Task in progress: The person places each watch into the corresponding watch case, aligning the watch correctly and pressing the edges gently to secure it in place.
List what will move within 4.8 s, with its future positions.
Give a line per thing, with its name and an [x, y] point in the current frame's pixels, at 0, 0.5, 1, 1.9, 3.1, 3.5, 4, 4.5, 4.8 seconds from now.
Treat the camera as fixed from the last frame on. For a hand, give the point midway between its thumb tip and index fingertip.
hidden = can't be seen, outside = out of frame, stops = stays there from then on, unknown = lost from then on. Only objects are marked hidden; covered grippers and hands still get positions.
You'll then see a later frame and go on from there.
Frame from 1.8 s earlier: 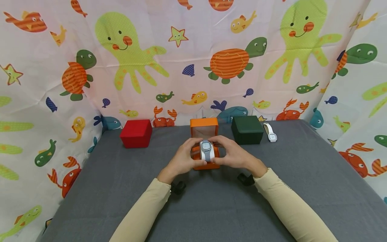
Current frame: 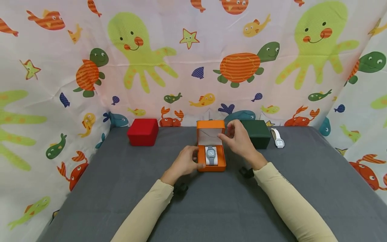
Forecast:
orange watch box: [211, 145] [211, 146] [211, 147] [211, 153] [211, 154] [212, 155] [206, 148] [194, 139] [192, 134]
left hand: [204, 156] [203, 157] [204, 157] [204, 158] [203, 158] [203, 155] [198, 149] [188, 139] [186, 134]
right hand: [224, 132] [216, 124] [217, 132] [220, 157] [221, 159] [222, 152] [215, 147] [203, 137] [200, 132]

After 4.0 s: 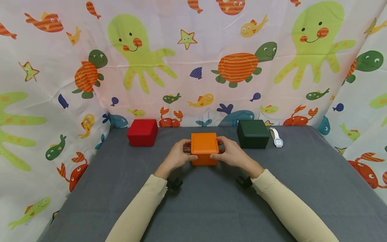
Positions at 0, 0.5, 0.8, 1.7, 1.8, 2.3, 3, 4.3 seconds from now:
orange watch box: [204, 148] [193, 139] [191, 134] stops
left hand: [197, 149] [187, 139] [185, 134] [187, 127] [193, 126] [218, 133] [239, 138] [244, 134]
right hand: [214, 146] [202, 137] [199, 132] [208, 129] [214, 128] [237, 125] [254, 131] [262, 133]

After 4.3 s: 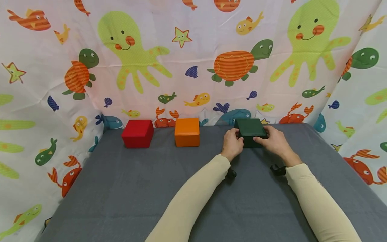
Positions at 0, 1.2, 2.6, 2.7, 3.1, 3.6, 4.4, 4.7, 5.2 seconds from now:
dark green watch box: [250, 132] [239, 139] [236, 145] stops
left hand: [241, 133] [229, 141] [226, 149] stops
right hand: [259, 132] [247, 141] [245, 151] [245, 150] [246, 148] [246, 147] [240, 150] stops

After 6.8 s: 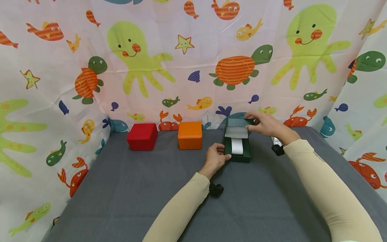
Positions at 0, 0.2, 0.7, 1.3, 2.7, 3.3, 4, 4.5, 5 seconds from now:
white watch: [276, 142] [276, 142] [276, 142] [276, 142] [274, 139] [274, 140] [265, 137] [256, 143] [241, 150]
white watch cushion: [237, 146] [237, 146] [237, 146] [237, 146] [238, 146] [239, 145] [239, 143] [237, 149] [232, 156]
left hand: [229, 150] [228, 150] [228, 151] [228, 147] [238, 145] [239, 145] [239, 142] [237, 150] [231, 155]
right hand: [246, 123] [245, 120] [244, 117] [262, 125] [273, 138] [271, 139] [266, 135] [257, 140] [241, 144]

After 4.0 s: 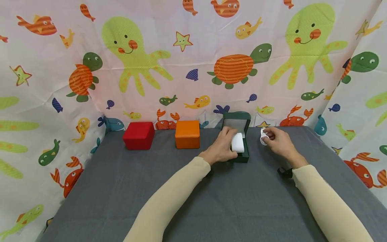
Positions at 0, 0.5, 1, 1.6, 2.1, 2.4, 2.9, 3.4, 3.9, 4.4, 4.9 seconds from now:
white watch: [264, 137] [255, 143] [241, 150] [232, 151] [230, 152] [227, 148] [226, 145] [226, 143] [225, 143] [222, 144] [223, 151]
white watch cushion: [238, 143] [235, 149] [231, 156] [225, 154] [222, 152] [219, 149] [218, 146] [217, 144] [216, 143] [214, 142] [216, 147]
left hand: [237, 142] [235, 149] [229, 155] [224, 152] [221, 150] [219, 148] [217, 146] [217, 144] [216, 143] [214, 143] [216, 146]
right hand: [264, 135] [255, 140] [239, 144] [228, 145] [229, 146] [225, 149] [225, 146] [226, 144] [226, 144] [224, 144] [226, 147]

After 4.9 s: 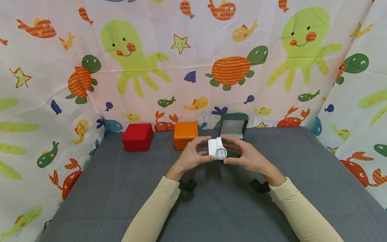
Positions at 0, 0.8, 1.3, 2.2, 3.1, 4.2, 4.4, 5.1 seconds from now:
white watch: [221, 152] [225, 157] [224, 158] [222, 157] [222, 155] [222, 152] [223, 151] [231, 144]
white watch cushion: [214, 149] [217, 154] [217, 154] [219, 153] [218, 157] [218, 155] [219, 155] [229, 148]
left hand: [214, 147] [217, 153] [218, 153] [221, 153] [221, 156] [220, 153] [221, 153] [231, 146]
right hand: [224, 149] [225, 155] [225, 155] [222, 155] [221, 156] [224, 154] [225, 154] [234, 146]

